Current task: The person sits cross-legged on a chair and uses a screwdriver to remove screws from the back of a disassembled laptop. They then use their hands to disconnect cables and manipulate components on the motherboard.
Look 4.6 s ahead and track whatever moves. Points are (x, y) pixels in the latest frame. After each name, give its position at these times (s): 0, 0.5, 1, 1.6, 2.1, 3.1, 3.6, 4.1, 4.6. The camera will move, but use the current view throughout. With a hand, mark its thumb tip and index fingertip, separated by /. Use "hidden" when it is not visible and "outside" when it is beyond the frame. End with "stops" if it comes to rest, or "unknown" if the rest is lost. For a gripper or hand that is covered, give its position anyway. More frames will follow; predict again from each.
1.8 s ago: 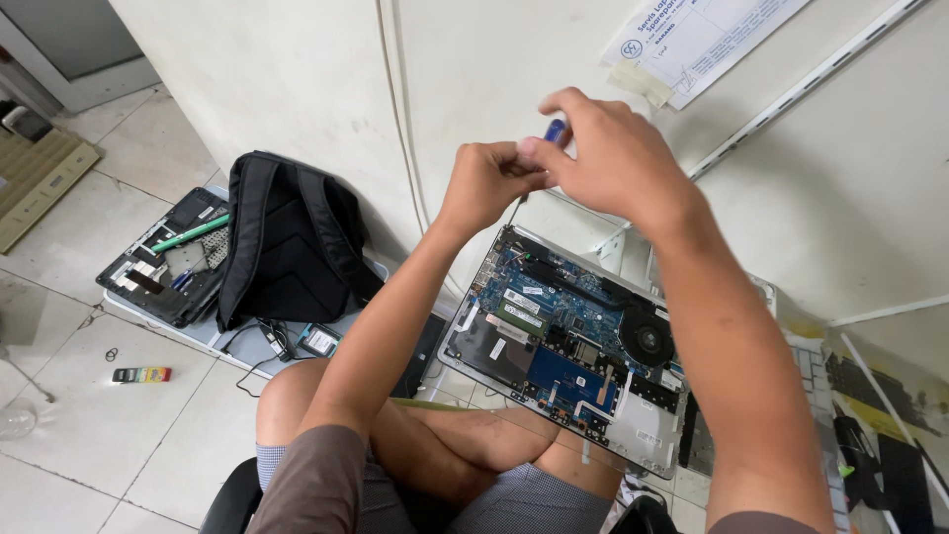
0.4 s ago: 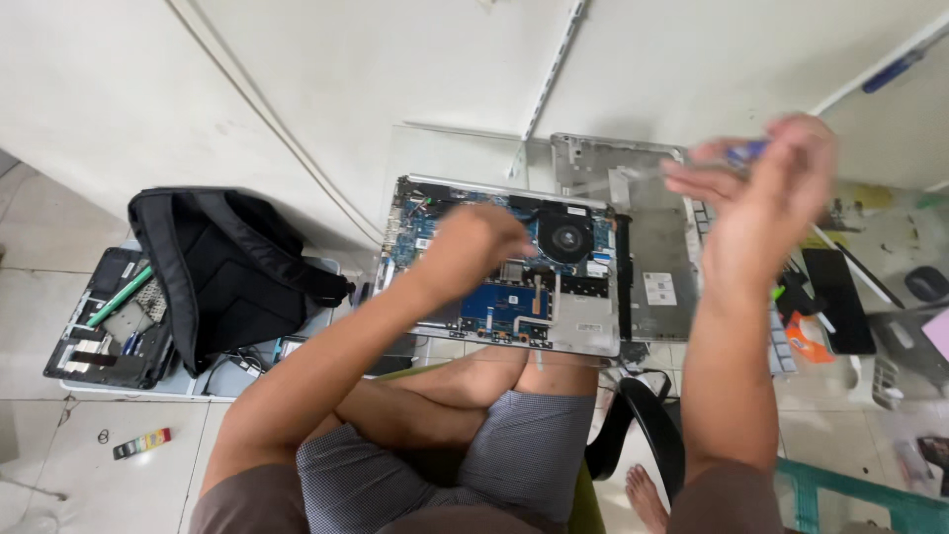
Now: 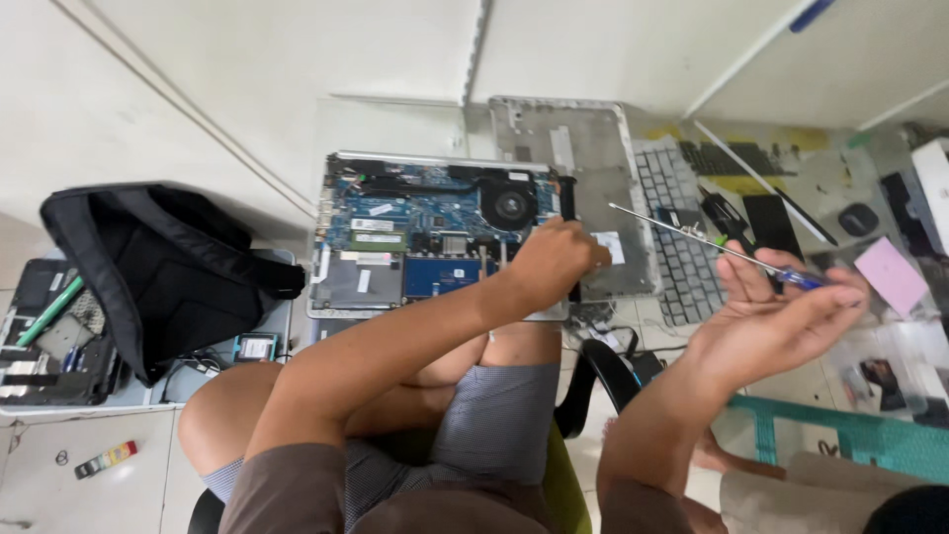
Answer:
blue-handled screwdriver: (724, 249) (721, 246) (600, 236) (580, 231) stops
left hand: (578, 264)/(580, 272) (574, 273)/(599, 252) (366, 344)/(303, 291) (339, 321)/(304, 281) (339, 322)/(304, 285) (323, 312)/(295, 270) (304, 299)/(272, 256) (298, 293)/(288, 258) (316, 320)/(303, 274)
right hand: (855, 296)/(826, 270) (781, 295)/(778, 283) (596, 286)/(579, 272) (535, 332)/(526, 283) (557, 315)/(572, 289) (569, 299)/(595, 276) (595, 276)/(597, 252) (595, 278)/(587, 255) (551, 323)/(562, 278)

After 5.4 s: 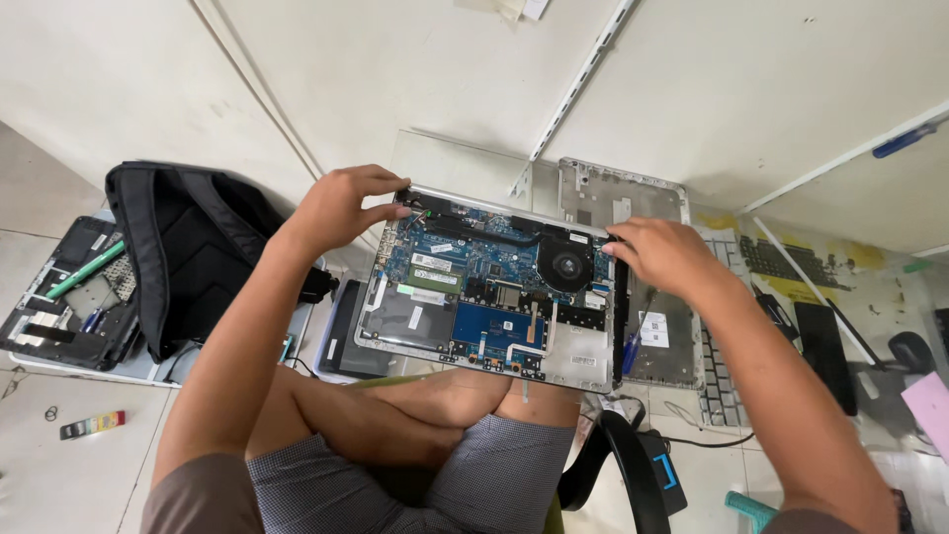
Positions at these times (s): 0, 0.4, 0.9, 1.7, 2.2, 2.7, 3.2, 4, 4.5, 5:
left hand: (405, 208)/(409, 186) (405, 203)/(405, 192) (408, 199)/(404, 193) (411, 199)/(410, 181) (415, 196)/(413, 180) (418, 198)/(415, 181) (410, 200)/(412, 177) (410, 199)/(407, 183) (417, 175)/(399, 186) (368, 202)/(364, 181)
right hand: (612, 246)/(610, 236) (615, 249)/(619, 235) (619, 251)/(619, 237) (607, 246)/(609, 237) (613, 253)/(623, 243) (623, 254)/(630, 249) (615, 234)/(613, 234) (547, 213)/(550, 196) (496, 227)/(507, 208) (545, 249)/(557, 218)

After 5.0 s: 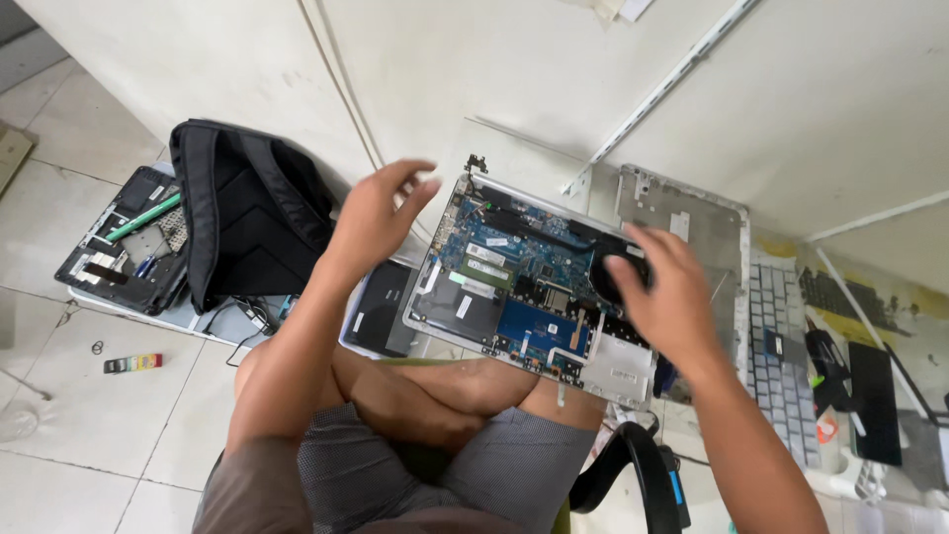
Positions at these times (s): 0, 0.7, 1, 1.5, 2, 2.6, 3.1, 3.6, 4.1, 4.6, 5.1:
opened laptop with exposed blue motherboard: (537, 288) (543, 296) (544, 294) (546, 289) (558, 295) (553, 312) (549, 308) (534, 300) (531, 292) (536, 291) (543, 288)
left hand: (438, 190)/(435, 167) (445, 339)/(416, 283) (448, 331)/(409, 282) (449, 337)/(419, 282) (440, 327)/(417, 280) (418, 265)/(408, 242) (408, 280)/(404, 270) (419, 308)/(405, 262) (425, 328)/(402, 258) (412, 295)/(407, 264) (415, 288)/(413, 266)
right hand: (611, 257)/(624, 227) (644, 393)/(656, 381) (646, 371)/(681, 360) (665, 323)/(668, 326) (693, 322)/(691, 324) (641, 382)/(634, 368) (627, 380)/(665, 351) (554, 428)/(586, 354) (520, 411)/(539, 357) (606, 449)/(633, 419) (608, 472)/(620, 440)

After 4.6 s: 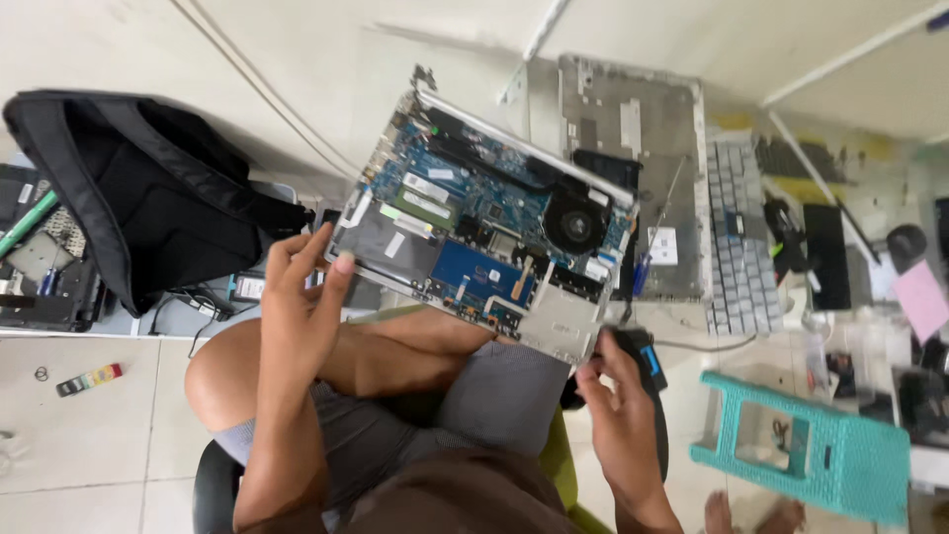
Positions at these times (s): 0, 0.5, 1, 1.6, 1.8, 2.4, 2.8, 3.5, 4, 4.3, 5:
opened laptop with exposed blue motherboard: (483, 225) (491, 221) (495, 229) (499, 229) (502, 231) (492, 242) (475, 247) (466, 242) stops
left hand: (344, 262)/(331, 225) (343, 254)/(338, 227) (324, 242)/(338, 229) (461, 244)/(375, 210) (493, 210)/(489, 216) (442, 298)/(383, 285) (439, 312)/(365, 278) (426, 310)/(365, 279) (430, 301)/(373, 269) stops
right hand: (584, 371)/(607, 332) (590, 392)/(597, 355) (622, 374)/(609, 346) (657, 302)/(649, 306) (653, 308)/(632, 340) (587, 338)/(603, 385) (428, 140)/(416, 130) (411, 119)/(418, 130) (424, 114)/(407, 105) (428, 103)/(438, 124) (413, 94)/(418, 100)

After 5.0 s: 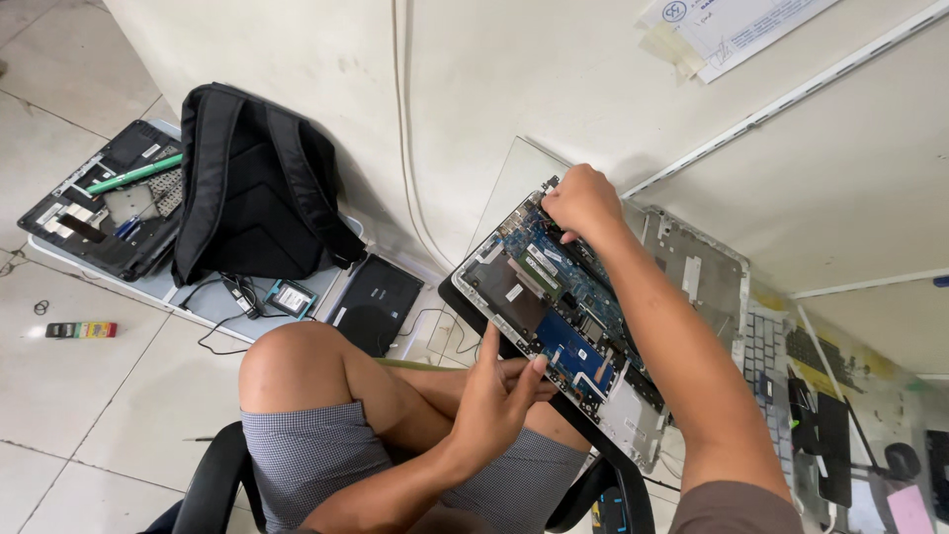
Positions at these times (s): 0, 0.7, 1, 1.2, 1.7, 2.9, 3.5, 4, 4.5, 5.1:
left hand: (542, 362)/(486, 316) (533, 364)/(483, 321) (530, 365)/(480, 321) (533, 366)/(479, 321) (533, 379)/(459, 303) (543, 195)/(544, 196) (540, 197)/(542, 194) (546, 202)/(544, 204) stops
right hand: (556, 199)/(567, 205) (556, 204)/(545, 221) (546, 207)/(543, 220) (544, 205)/(544, 221) (566, 202)/(552, 203) (629, 124)/(584, 174) (630, 133)/(588, 176) (637, 138)/(595, 174) (563, 213)/(560, 199) (557, 206)/(548, 196)

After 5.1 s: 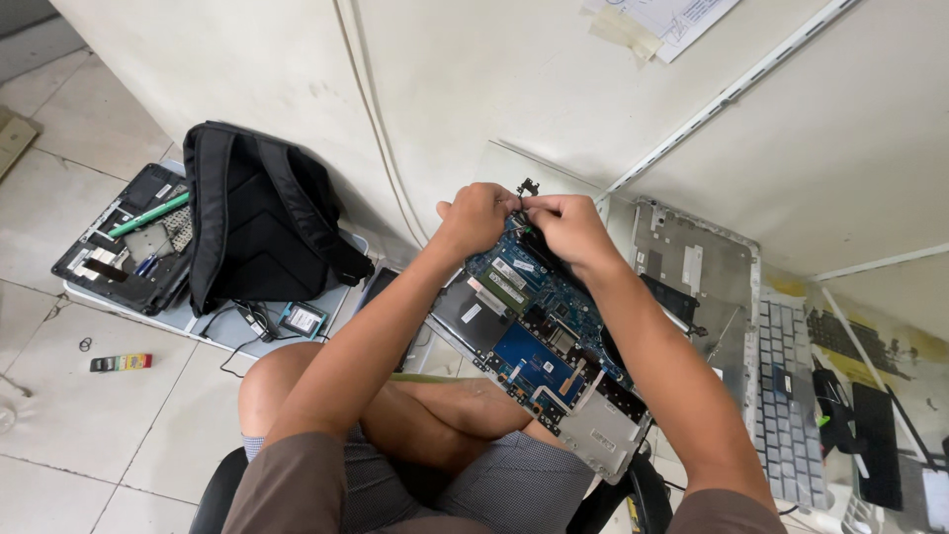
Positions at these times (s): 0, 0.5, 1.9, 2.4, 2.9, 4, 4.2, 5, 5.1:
left hand: (512, 203)/(517, 205) (504, 209)/(516, 210) (492, 211)/(514, 216) (511, 202)/(511, 214) (512, 201)/(514, 209) (506, 208)/(515, 205) (506, 208)/(514, 207) (507, 203)/(510, 205) (498, 203)/(502, 196)
right hand: (530, 210)/(521, 200) (522, 214)/(522, 216) (529, 222)/(523, 207) (530, 227)/(527, 218) (524, 217)/(525, 219) (526, 214)/(525, 218) (525, 217)/(523, 216) (530, 220)/(534, 215) (533, 222)/(534, 216)

